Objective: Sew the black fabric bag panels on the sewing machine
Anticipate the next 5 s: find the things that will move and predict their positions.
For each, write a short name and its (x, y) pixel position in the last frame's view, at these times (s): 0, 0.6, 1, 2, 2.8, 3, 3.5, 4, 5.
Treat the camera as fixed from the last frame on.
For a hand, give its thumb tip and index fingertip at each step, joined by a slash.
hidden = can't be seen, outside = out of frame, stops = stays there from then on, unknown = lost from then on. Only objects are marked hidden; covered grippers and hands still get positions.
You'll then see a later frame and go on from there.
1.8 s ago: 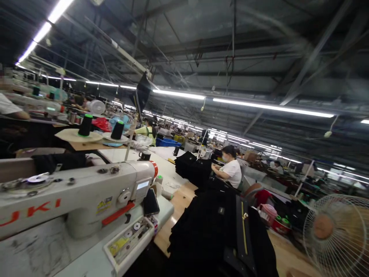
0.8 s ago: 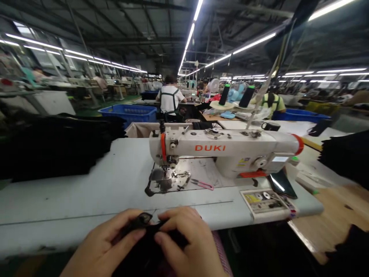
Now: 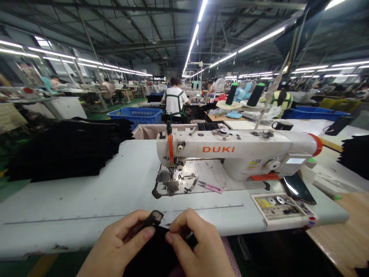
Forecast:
black zippered fabric bag panel: (152, 252) (169, 219) (155, 235) (121, 251) (138, 206) (131, 211) (134, 207) (120, 219) (115, 224)
right hand: (173, 237)/(173, 237) (187, 208)/(188, 212) (174, 227)/(172, 227) (158, 250)/(135, 249) (166, 194)/(165, 195) (160, 203)/(158, 200) (159, 197)/(161, 191) (139, 201)/(142, 204) (135, 203)/(114, 206)

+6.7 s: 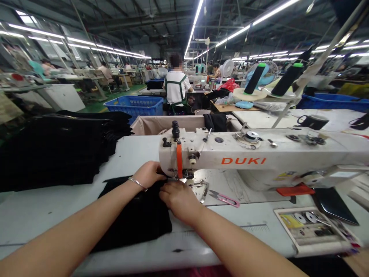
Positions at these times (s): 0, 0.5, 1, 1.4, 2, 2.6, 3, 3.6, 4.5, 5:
black zippered fabric bag panel: (134, 214) (140, 208) (136, 205) (137, 205) (137, 203) (141, 204) (142, 203) (143, 202) (141, 203) (142, 197)
left hand: (172, 173)/(168, 173) (169, 186)/(178, 181) (171, 191)/(180, 189) (171, 193)/(180, 191) (173, 192)/(181, 189) (163, 244)/(179, 210) (153, 211)/(160, 201) (153, 211)/(162, 200) (160, 230)/(185, 213) (164, 212)/(181, 200)
right hand: (163, 199)/(163, 201) (179, 193)/(174, 194) (181, 200)/(177, 202) (183, 201)/(179, 204) (183, 200)/(179, 206) (207, 209)/(188, 201) (186, 215)/(189, 213) (174, 242)/(175, 243) (181, 237)/(179, 240) (179, 228)/(177, 228)

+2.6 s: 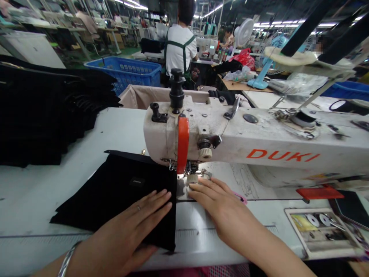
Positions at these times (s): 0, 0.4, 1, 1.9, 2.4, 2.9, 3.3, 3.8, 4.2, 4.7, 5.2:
black zippered fabric bag panel: (124, 196) (124, 196) (125, 196) (123, 196) (125, 188) (126, 188) (127, 187) (123, 186) (122, 188) (123, 186) (124, 186)
left hand: (151, 242)/(172, 206) (139, 207)/(150, 192) (138, 207)/(151, 193) (148, 226)/(180, 207) (153, 205)/(176, 193) (143, 215)/(176, 197) (154, 195)/(162, 175) (159, 207)/(168, 211) (158, 203)/(161, 209) (160, 209)/(163, 214) (158, 204)/(167, 186)
right hand: (207, 205)/(184, 195) (181, 210)/(185, 208) (164, 247)/(165, 246) (173, 244)/(171, 243) (172, 228)/(169, 228) (174, 228)/(170, 230) (174, 238)/(183, 237) (177, 223)/(169, 218) (174, 221)/(166, 218) (181, 220)/(167, 223) (178, 233)/(170, 226)

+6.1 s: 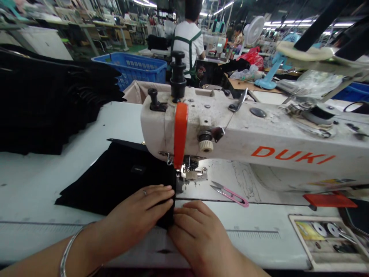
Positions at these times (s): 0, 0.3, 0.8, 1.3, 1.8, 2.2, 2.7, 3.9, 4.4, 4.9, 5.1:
black zippered fabric bag panel: (124, 180) (126, 174) (128, 174) (128, 173) (129, 154) (129, 142) hidden (130, 225) (123, 240) (132, 223) (131, 227)
left hand: (155, 208)/(176, 205) (158, 203)/(174, 198) (156, 216)/(172, 218) (156, 216)/(171, 219) (160, 184)/(173, 189) (169, 166)/(175, 169) unknown
right hand: (170, 228)/(170, 236) (171, 219)/(169, 223) (174, 227)/(170, 230) (173, 227)/(170, 228) (176, 200)/(171, 192) (178, 189)/(175, 178) (191, 184)/(188, 182) (178, 193)/(170, 187) (188, 231)/(171, 207) (171, 238)/(165, 216) (170, 240)/(164, 219)

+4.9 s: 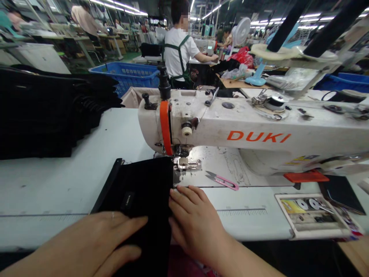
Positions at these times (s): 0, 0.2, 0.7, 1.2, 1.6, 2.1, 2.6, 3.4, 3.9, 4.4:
black zippered fabric bag panel: (137, 208) (137, 212) (135, 197) (136, 202) (136, 202) (136, 202) (135, 202) (139, 168) (142, 151) (141, 141)
right hand: (172, 219)/(165, 202) (170, 221)/(165, 204) (178, 237)/(169, 230) (167, 250)/(161, 264) (159, 260)/(158, 273) (164, 264)/(162, 274) (170, 262)/(167, 263) (172, 213)/(167, 208) (178, 188)/(172, 180) (179, 177)/(174, 175)

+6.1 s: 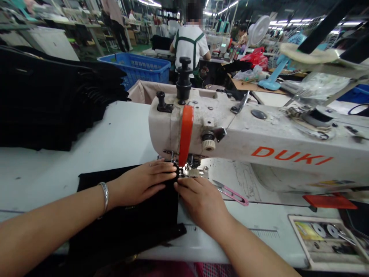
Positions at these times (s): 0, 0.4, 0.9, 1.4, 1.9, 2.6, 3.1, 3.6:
black zippered fabric bag panel: (127, 214) (124, 208) (128, 193) (135, 163) (134, 152) (138, 143) (134, 156) (135, 150)
left hand: (164, 185)/(177, 178) (159, 250)/(174, 220) (166, 230)/(176, 213) (167, 194)/(177, 187) (168, 178)/(175, 174) (169, 173)/(172, 174) (174, 175)/(176, 178) (174, 168)/(176, 172)
right hand: (181, 192)/(174, 188) (181, 238)/(182, 250) (184, 220)/(170, 213) (188, 194)/(174, 185) (191, 184)/(183, 181) (188, 175)/(194, 184) (183, 181)/(177, 181) (186, 178)/(178, 174)

